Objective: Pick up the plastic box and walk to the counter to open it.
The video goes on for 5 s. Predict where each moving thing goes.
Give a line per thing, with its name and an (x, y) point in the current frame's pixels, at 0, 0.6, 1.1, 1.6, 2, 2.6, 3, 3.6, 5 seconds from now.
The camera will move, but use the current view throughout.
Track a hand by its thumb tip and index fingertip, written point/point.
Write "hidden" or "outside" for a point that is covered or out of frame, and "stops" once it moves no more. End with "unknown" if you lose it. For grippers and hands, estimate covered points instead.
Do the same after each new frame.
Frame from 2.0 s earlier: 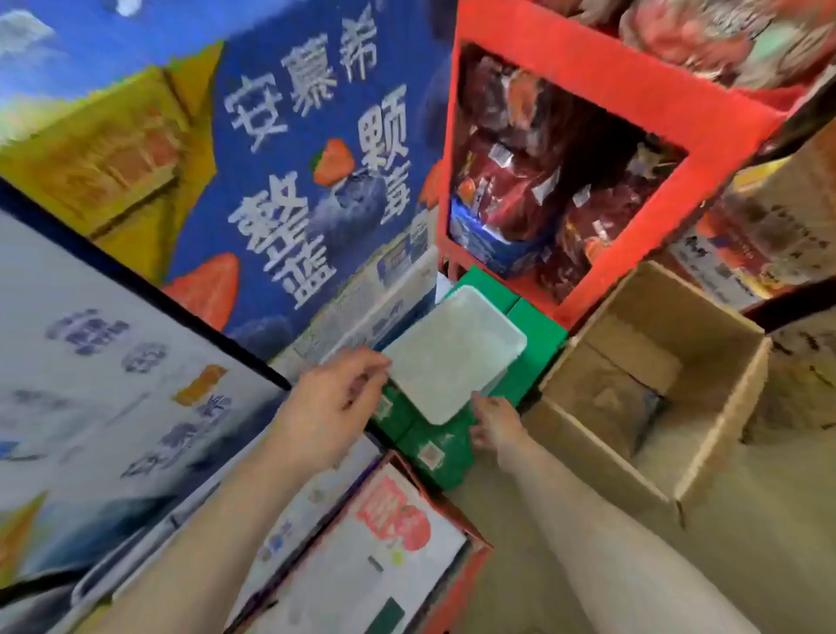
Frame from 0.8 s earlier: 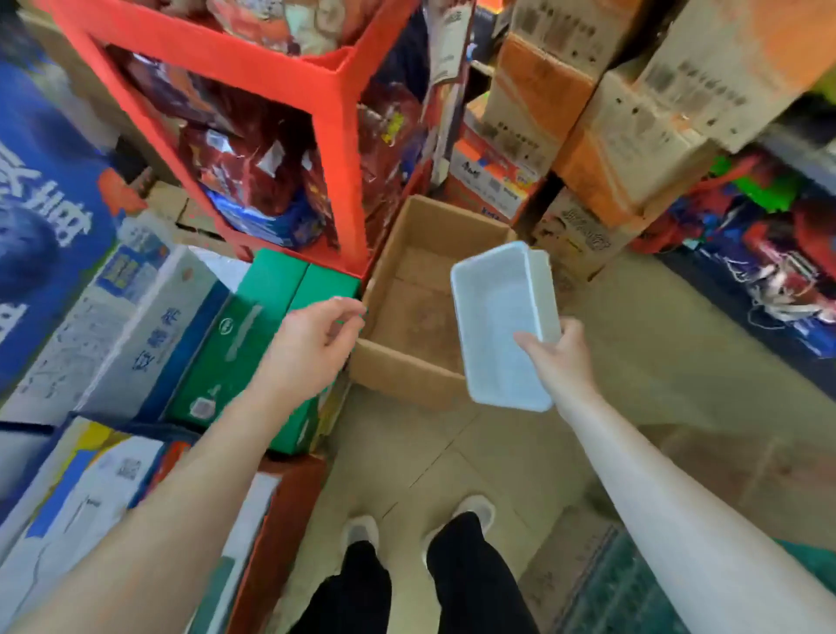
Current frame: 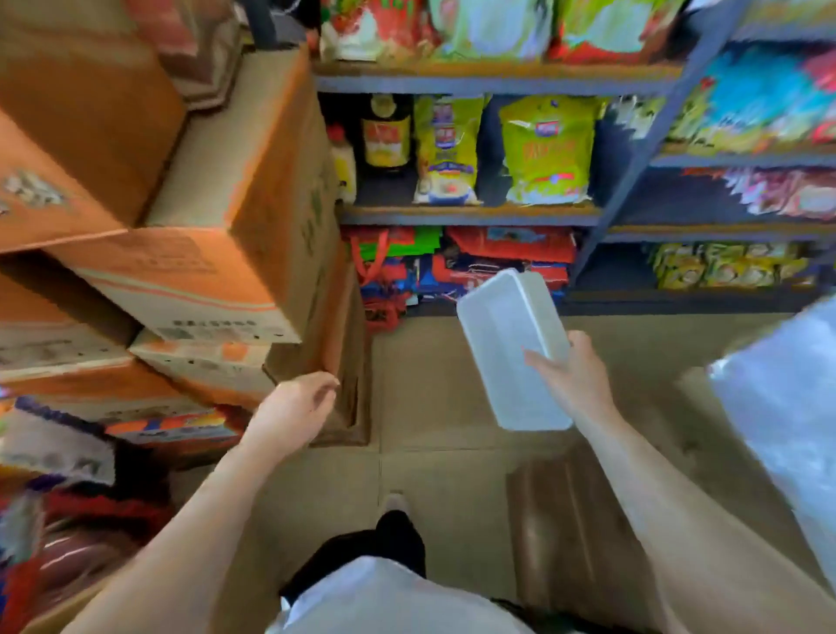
white plastic box: (517, 350) (649, 180) outside outside outside outside outside outside outside
clear plastic lid: (509, 352) (644, 179) (833, 152) outside outside outside outside outside outside
left hand: (330, 392)/(337, 383) (520, 148)/(523, 149) (705, 130)/(708, 137) outside outside outside outside outside outside
right hand: (523, 351)/(552, 347) (642, 218)/(664, 232) (830, 193)/outside outside outside outside outside outside outside

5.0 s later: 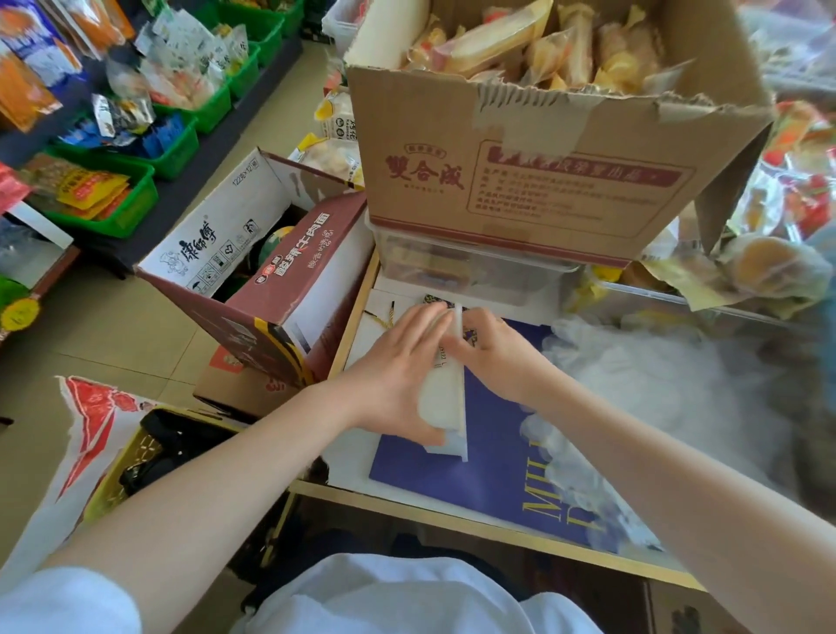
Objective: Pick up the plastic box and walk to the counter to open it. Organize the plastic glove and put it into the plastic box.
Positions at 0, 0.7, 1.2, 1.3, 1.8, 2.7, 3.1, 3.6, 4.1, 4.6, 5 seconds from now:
white plastic box: (441, 386) (432, 377) (426, 374) (441, 373) (493, 394) (466, 391) (449, 395) (444, 396) (435, 343) stops
clear plastic lid: (461, 386) (448, 386) (444, 381) (459, 374) (493, 390) (476, 369) (485, 317) (443, 296) (443, 271) stops
left hand: (453, 439)/(456, 304) (435, 430)/(444, 301) (421, 428)/(414, 299) (418, 419)/(409, 306) (422, 376)/(427, 369) (446, 398)/(418, 316) (408, 432)/(382, 324) (383, 437)/(361, 427) (402, 380)/(391, 375) (521, 449)/(526, 445) (631, 441)/(620, 426)
right hand: (441, 331)/(455, 312) (445, 280)/(456, 311) (436, 296)/(440, 298) (404, 332)/(431, 286) (442, 479)/(439, 418) (468, 340)/(452, 340) (521, 374)/(509, 357) (488, 295)/(492, 291) (545, 393)/(560, 365) (586, 501)/(589, 489) (649, 447)/(647, 469)

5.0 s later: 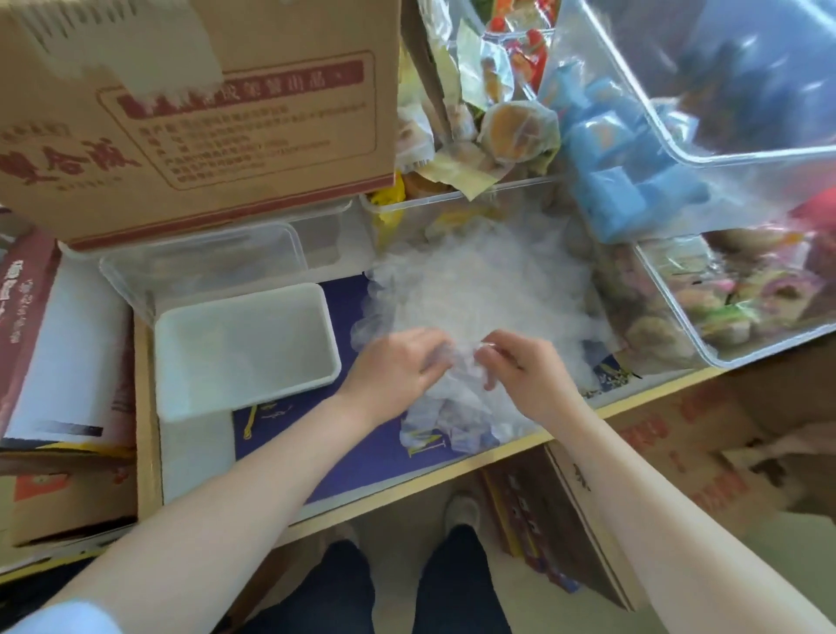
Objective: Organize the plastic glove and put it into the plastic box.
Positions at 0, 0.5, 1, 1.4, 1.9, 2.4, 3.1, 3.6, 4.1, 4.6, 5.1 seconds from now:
clear plastic glove: (460, 379) (510, 326) (455, 412) (403, 421) (387, 421) (368, 420) (366, 369) (394, 389) (385, 348) (416, 342) (419, 359)
clear plastic glove: hidden hidden hidden hidden hidden (453, 349) (462, 349) (438, 359) (411, 325) (438, 318) (441, 347)
left hand: (455, 353)/(446, 342) (492, 328)/(471, 340) (444, 367)/(455, 372) (409, 382)/(379, 391) (352, 353)/(351, 335) (363, 341)/(346, 331) (338, 291)/(373, 294) (380, 300)/(397, 293) (385, 275)/(414, 286) (381, 338)/(385, 342) (379, 360)/(375, 352)
right hand: (474, 348)/(480, 369) (557, 304)/(543, 318) (508, 339)/(511, 313) (429, 372)/(440, 380) (458, 348)/(456, 340) (473, 327)/(470, 322) (493, 285)/(488, 301) (463, 310)/(469, 282) (444, 283)/(459, 288) (492, 264)/(502, 266) (470, 323)/(469, 329)

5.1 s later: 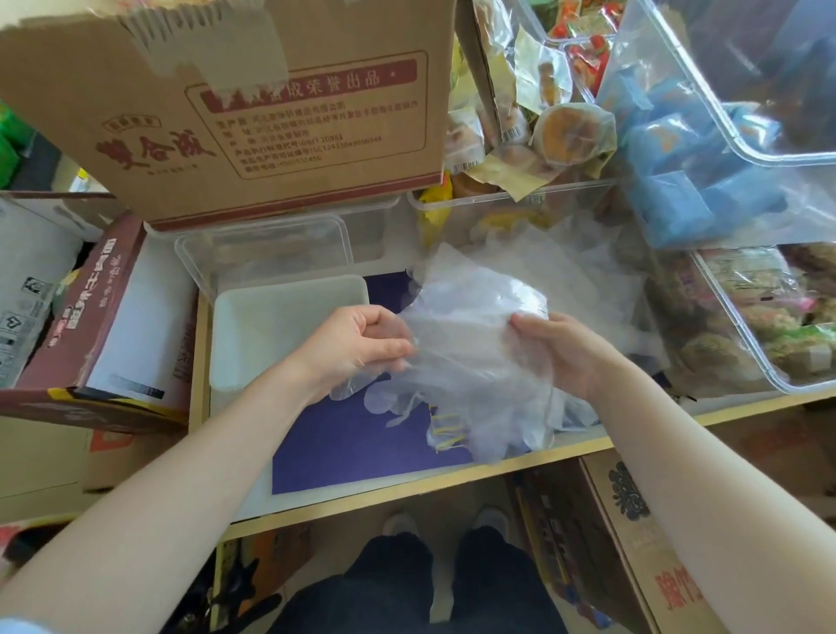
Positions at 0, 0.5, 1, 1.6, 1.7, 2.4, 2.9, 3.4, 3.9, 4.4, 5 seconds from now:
clear plastic glove: (451, 353) (461, 318) (448, 339) (447, 317) (451, 312) (416, 334) (446, 333) (412, 353) (402, 398) (393, 402) (454, 355)
clear plastic glove: (473, 342) (487, 299) (469, 326) (461, 311) (462, 305) (430, 327) (467, 320) (433, 344) hidden hidden hidden
left hand: (410, 350)/(408, 341) (403, 324)/(407, 341) (431, 282)/(436, 290) (421, 264)/(457, 277) (413, 259)/(455, 289) (427, 285)/(447, 280) (414, 337)/(416, 340) (416, 315)/(417, 321) (361, 314)/(364, 328) (404, 327)/(412, 341) (471, 284)/(475, 301)
right hand: (505, 322)/(503, 327) (530, 283)/(531, 259) (533, 268)/(512, 287) (437, 301)/(446, 311) (423, 304)/(432, 318) (485, 286)/(493, 287) (507, 265)/(507, 266) (483, 295)/(469, 300) (477, 363)/(478, 362) (500, 304)/(507, 295) (536, 246)/(545, 223)

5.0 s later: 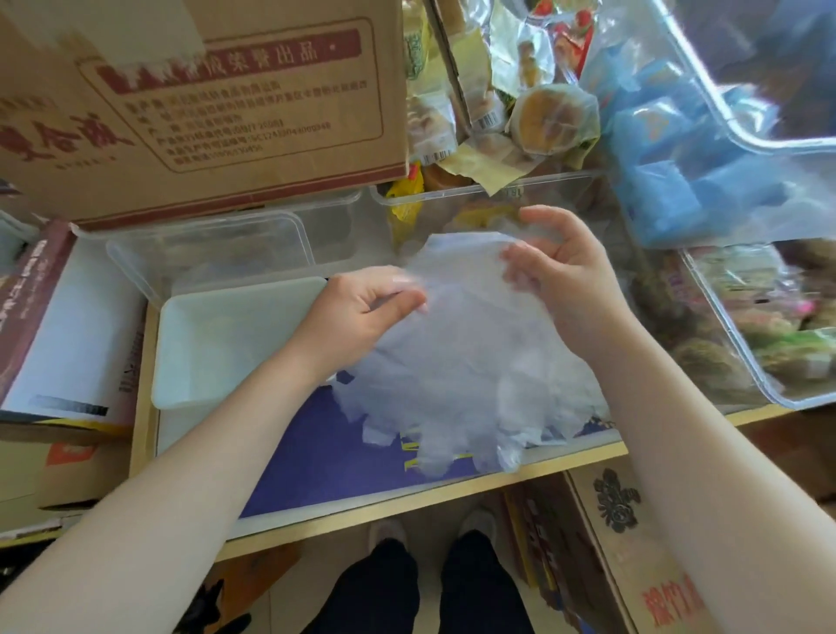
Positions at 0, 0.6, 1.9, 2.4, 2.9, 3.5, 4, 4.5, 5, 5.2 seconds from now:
clear plastic glove: (411, 373) (358, 346) (320, 402) (344, 371) (375, 375) (392, 394) (353, 402) (372, 409) (374, 352) (357, 389)
clear plastic glove: (470, 333) (478, 245) (363, 341) (394, 346) (409, 351) (403, 388) hidden hidden hidden hidden
clear plastic glove: hidden hidden hidden hidden hidden hidden hidden (472, 314) (479, 225) (468, 187)
left hand: (429, 292)/(436, 310) (310, 257)/(330, 279) (327, 241)/(369, 271) (346, 272)/(377, 299) (343, 308)/(352, 327) (345, 321)/(354, 337) (309, 307)/(312, 307) (358, 329)/(365, 333) (393, 258)/(397, 273) (372, 265)/(393, 266)
right hand: (506, 247)/(516, 221) (549, 153)/(557, 181) (402, 370)/(407, 370) (458, 268)/(460, 277) (452, 285)/(451, 285) (430, 325)/(430, 339) (470, 348)/(474, 341) (472, 289)/(472, 298) (515, 210)/(514, 219) (550, 211)/(530, 201)

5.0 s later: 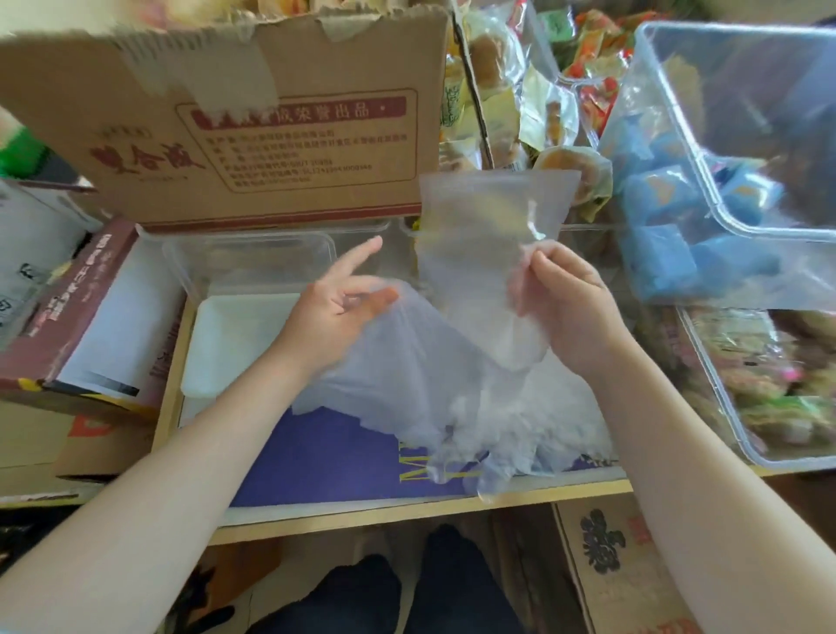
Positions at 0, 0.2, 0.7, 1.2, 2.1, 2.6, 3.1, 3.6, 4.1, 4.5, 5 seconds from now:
clear plastic glove: (385, 369) (368, 399) (357, 391) (319, 399) (362, 390) (388, 364) (422, 353) (455, 368) (404, 398) (425, 439) (468, 415)
clear plastic glove: (490, 268) (482, 238) (464, 272) (430, 312) (397, 370) (407, 361) (436, 344) (460, 364) hidden hidden hidden
clear plastic glove: hidden hidden hidden hidden hidden hidden hidden hidden hidden (504, 350) (521, 319)
left hand: (411, 289)/(414, 301) (394, 297)/(411, 296) (358, 292)/(380, 290) (330, 288)/(338, 292) (371, 265)/(393, 275) (376, 312)/(401, 320) (387, 275)/(405, 289) (414, 319)/(418, 318) (377, 308)/(381, 321) (415, 355)/(421, 364) (478, 328)/(468, 332)
right hand: (523, 258)/(521, 266) (551, 266)/(535, 256) (513, 295)/(499, 299) (495, 277)/(489, 278) (434, 288)/(439, 305) (430, 319)/(446, 329) (474, 307)/(474, 311) (491, 295)/(490, 307) (494, 381)/(497, 366) (520, 343)/(526, 348) (545, 289)/(555, 291)

